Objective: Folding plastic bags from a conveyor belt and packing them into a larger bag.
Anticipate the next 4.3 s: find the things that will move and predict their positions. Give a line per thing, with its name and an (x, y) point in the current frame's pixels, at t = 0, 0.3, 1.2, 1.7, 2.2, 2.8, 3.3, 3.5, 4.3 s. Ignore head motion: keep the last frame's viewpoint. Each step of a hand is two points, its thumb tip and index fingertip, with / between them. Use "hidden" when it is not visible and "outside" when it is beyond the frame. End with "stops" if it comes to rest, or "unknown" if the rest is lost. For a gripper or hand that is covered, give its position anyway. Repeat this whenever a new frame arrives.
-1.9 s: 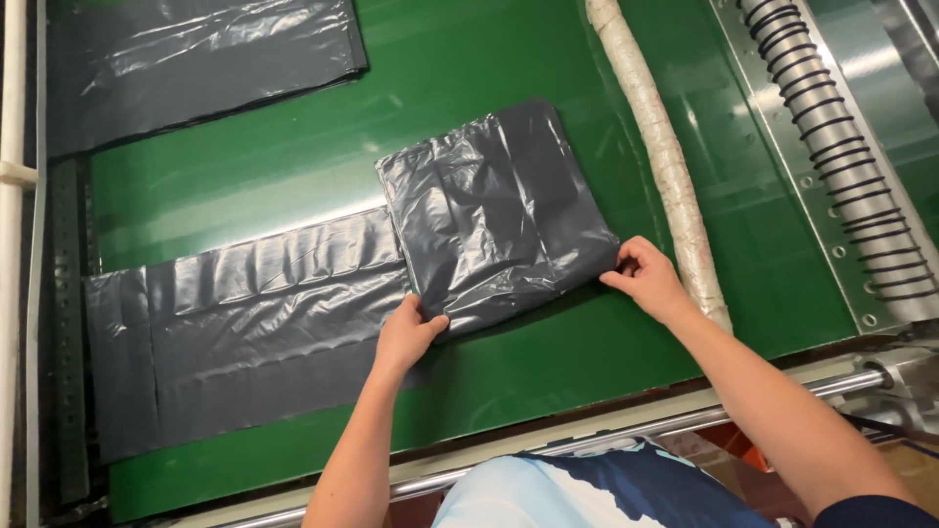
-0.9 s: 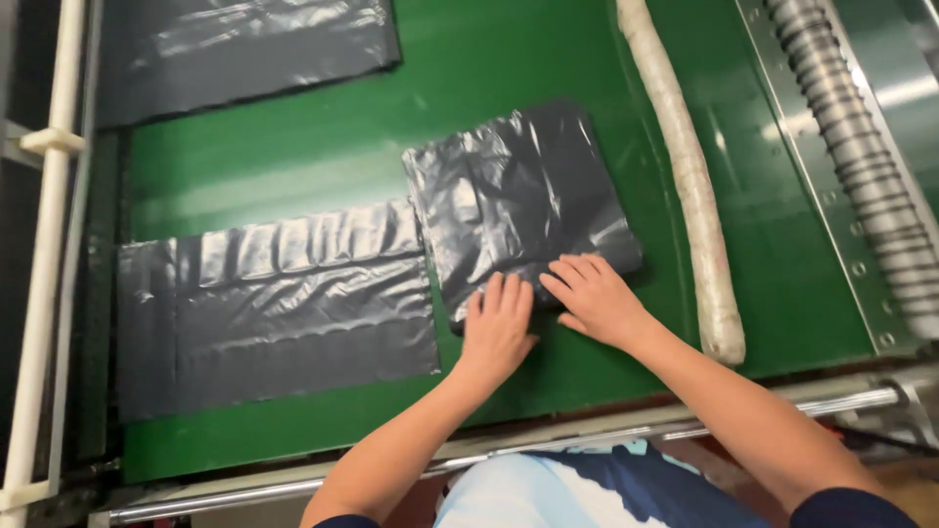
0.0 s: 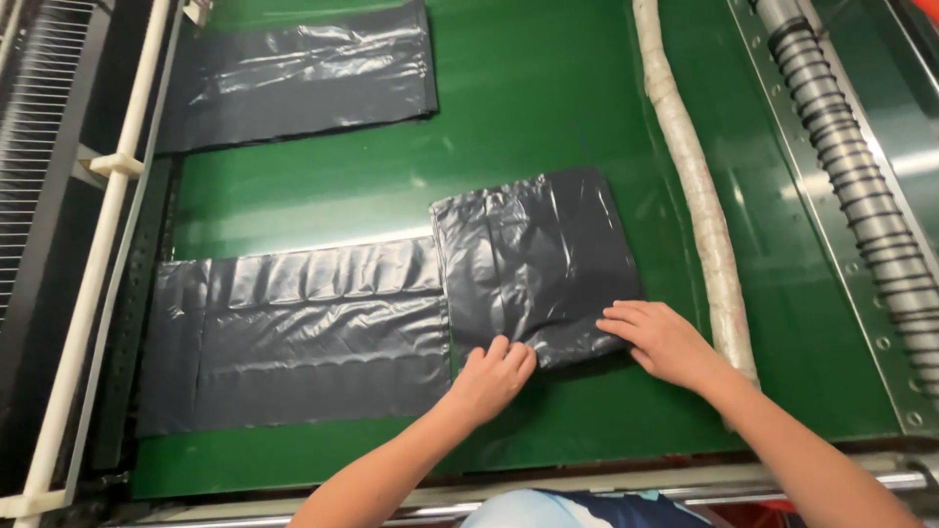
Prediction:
bundle of dark gray plastic bags: (538, 268) (544, 267) (550, 285) (559, 324) (575, 333) (581, 332) (578, 337) (579, 346) (609, 304)
left hand: (519, 360)/(523, 355) (577, 340)/(573, 294) (489, 244)/(539, 259) (465, 285)/(483, 302) (548, 282)/(540, 262) (519, 288)/(518, 280) (559, 267)/(539, 283) (546, 273)/(524, 295) (565, 367)/(578, 321)
right hand: (633, 346)/(607, 325) (581, 257)/(568, 224) (551, 209)/(542, 195) (595, 340)/(594, 347) (600, 301)/(593, 266) (611, 282)/(622, 266) (564, 253)/(585, 269) (581, 252)/(604, 264) (599, 369)/(596, 306)

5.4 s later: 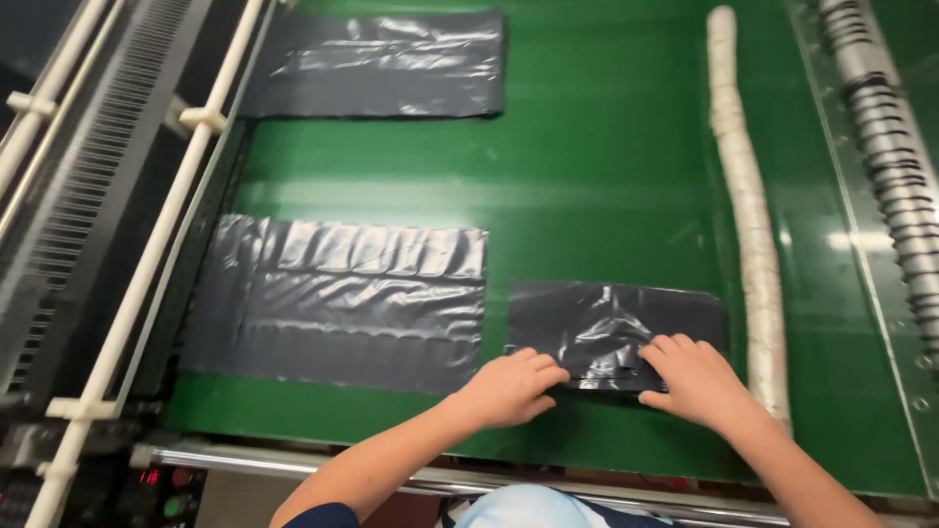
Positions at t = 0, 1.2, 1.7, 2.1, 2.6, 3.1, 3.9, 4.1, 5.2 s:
bundle of dark gray plastic bags: (616, 337) (621, 390) stops
bundle of dark gray plastic bags: (379, 66) (372, 55) (374, 72) (369, 77) (365, 86) (356, 87) (362, 93) (364, 92) (362, 43)
left hand: (549, 404)/(557, 380) (488, 125)/(481, 99) (457, 89)/(443, 102) (433, 87)/(440, 93) (439, 90)/(440, 97) (434, 86)/(438, 87) (436, 85)/(441, 84) (434, 84)/(440, 84) (444, 127)/(442, 115)
right hand: (645, 400)/(645, 359) (515, 89)/(511, 100) (495, 102)/(498, 96) (496, 106)/(508, 103) (470, 105)/(473, 100) (451, 82)/(449, 80) (477, 87)/(478, 100) (495, 65)/(499, 89) (475, 7)/(484, 6)

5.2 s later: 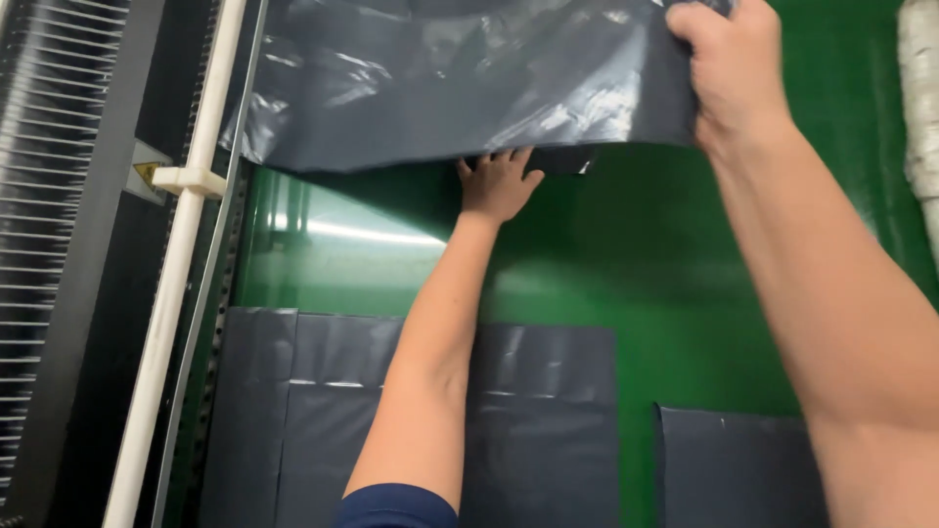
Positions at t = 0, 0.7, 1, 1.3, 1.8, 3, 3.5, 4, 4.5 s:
bundle of dark gray plastic bags: (469, 81) (794, 263) (692, 242) (657, 211) (642, 220) (707, 200) (664, 230) (729, 253) (744, 253)
left hand: (541, 171)/(529, 147) (464, 218)/(485, 219) (562, 164)/(587, 191) (574, 199)/(565, 192) (546, 209)/(508, 195) (710, 241)/(705, 235) (618, 237)/(607, 216) (647, 173)/(654, 149) (807, 331)/(821, 291)
right hand: (670, 24)/(699, 29) outside (775, 171)/(781, 164) (565, 230)/(569, 186) (710, 255)/(736, 221) (788, 217)/(711, 192) (744, 174)/(773, 157) (828, 302)/(850, 275) (817, 227)/(847, 217)

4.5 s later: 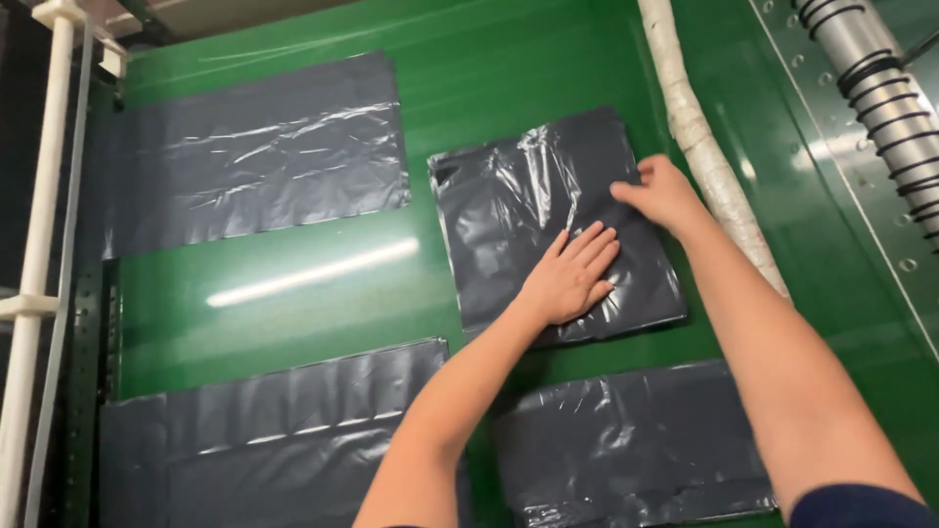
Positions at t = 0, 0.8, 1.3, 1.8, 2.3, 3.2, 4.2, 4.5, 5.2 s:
bundle of dark gray plastic bags: (555, 227) (561, 245) (558, 279) (569, 272) (573, 279) (564, 300) (569, 307) (560, 294) outside
left hand: (610, 284)/(615, 245) (556, 244)/(583, 217) (468, 271)/(480, 259) (575, 312)/(559, 257) (548, 367)/(534, 286) (556, 363)/(567, 329) (546, 354)/(553, 346) (537, 325)/(537, 271) outside
right hand: (609, 188)/(641, 171) (603, 182)/(592, 151) (677, 288)/(654, 280) (651, 280)/(644, 273) (589, 288)/(581, 243) (619, 274)/(612, 243) (628, 331)/(616, 286) (626, 300)/(614, 269) outside

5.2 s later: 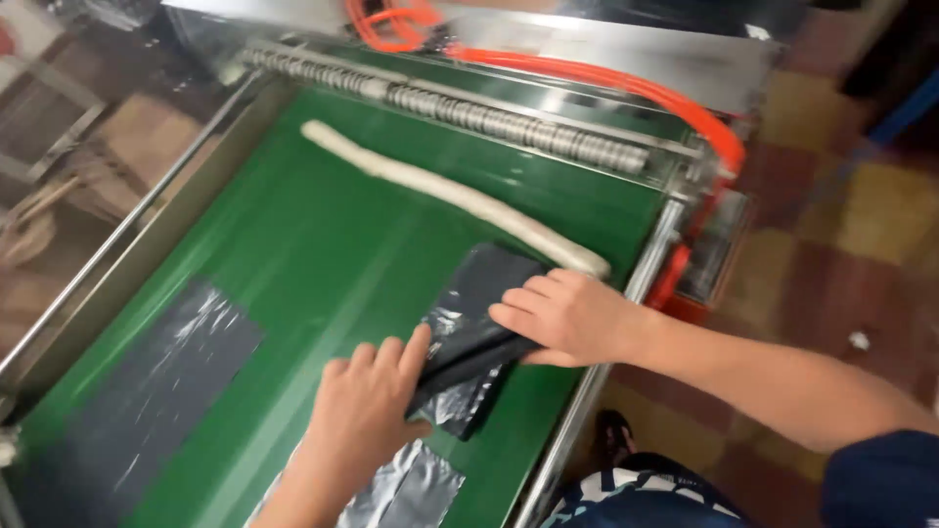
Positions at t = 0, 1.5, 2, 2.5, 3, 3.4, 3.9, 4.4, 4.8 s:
bundle of dark gray plastic bags: (469, 356) outside outside outside (680, 19) (665, 30) (654, 47) (667, 13) hidden
left hand: (423, 434)/(422, 335) outside outside outside outside outside outside outside outside
right hand: (521, 365)/(496, 311) outside outside outside (652, 1)/(649, 14) (635, 17)/(632, 29) (631, 12)/(626, 18) (675, 36)/(650, 23) (656, 39)/(630, 39)

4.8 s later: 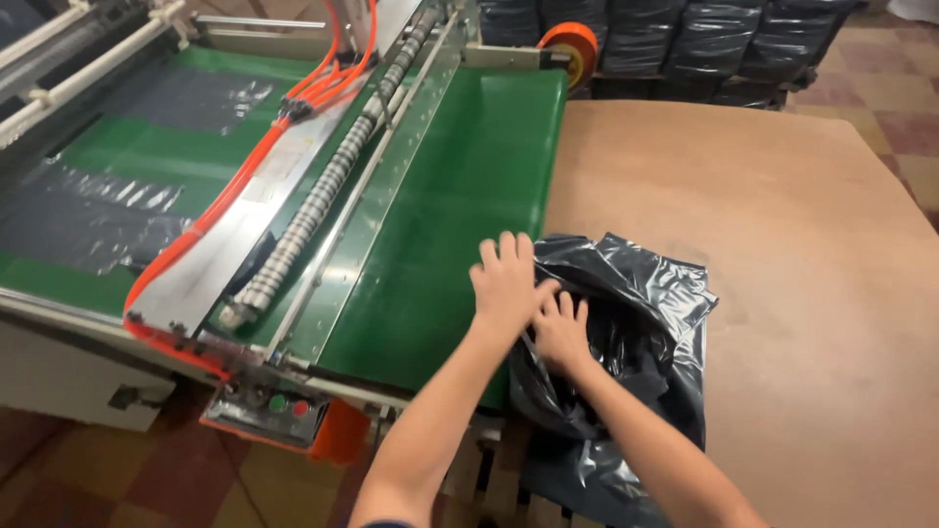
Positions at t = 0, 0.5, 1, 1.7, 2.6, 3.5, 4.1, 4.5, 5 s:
bundle of dark gray plastic bags: (147, 264) (147, 264) (147, 264) (147, 264) (162, 237) (189, 225) (193, 231) (138, 210) outside
large black plastic packing bag: (616, 337) (618, 333) (599, 293) stops
left hand: (554, 288)/(521, 238) (581, 328)/(540, 282) outside outside (137, 289)/(147, 245) (161, 248)/(178, 232) (153, 238)/(189, 203) (127, 226)/(142, 192) (18, 343)/(50, 357)
right hand: (534, 332)/(529, 305) (540, 324)/(540, 299) outside outside (174, 288)/(190, 246) (210, 243)/(217, 237) (212, 230)/(248, 212) (140, 227)/(161, 213) outside

